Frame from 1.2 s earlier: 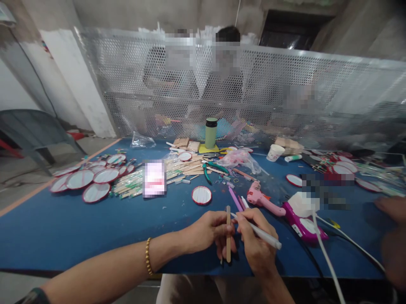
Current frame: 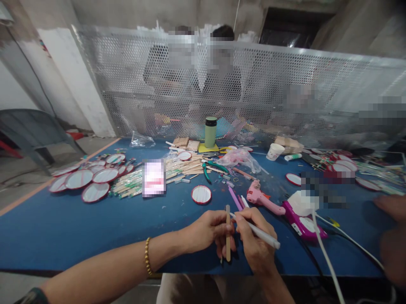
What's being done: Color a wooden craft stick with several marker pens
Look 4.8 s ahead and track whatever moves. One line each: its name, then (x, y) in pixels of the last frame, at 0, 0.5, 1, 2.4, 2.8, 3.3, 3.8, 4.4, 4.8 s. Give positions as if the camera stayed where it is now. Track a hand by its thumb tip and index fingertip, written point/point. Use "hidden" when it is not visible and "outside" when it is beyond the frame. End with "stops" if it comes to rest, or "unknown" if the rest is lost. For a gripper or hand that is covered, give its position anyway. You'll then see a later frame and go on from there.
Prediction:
right hand: (239, 213)/(235, 224) (238, 213)/(234, 223) (238, 212)/(234, 224) (238, 212)/(235, 223) (239, 212)/(235, 223) (238, 210)/(234, 216) stops

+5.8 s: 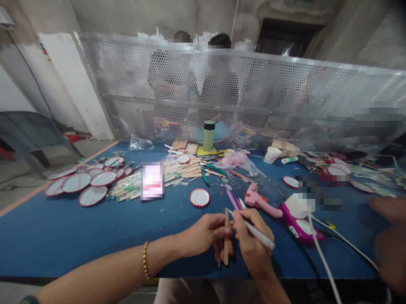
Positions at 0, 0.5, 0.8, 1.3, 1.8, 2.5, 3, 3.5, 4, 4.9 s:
light gray marker pen: (252, 230) (258, 232) (273, 220) (232, 202) (224, 196) stops
purple marker pen: (233, 200) (233, 200) (233, 200) (233, 200) (233, 200) (246, 212) (257, 221) (262, 239) (258, 241) (255, 240)
right hand: (237, 212)/(233, 219) (242, 212)/(238, 215) (252, 201)/(249, 201) (239, 195)/(224, 188) (235, 188)/(228, 184) (235, 194)/(231, 186) (246, 216)/(244, 208) (242, 218)/(240, 221) (239, 221)/(235, 226) (236, 221)/(234, 228)

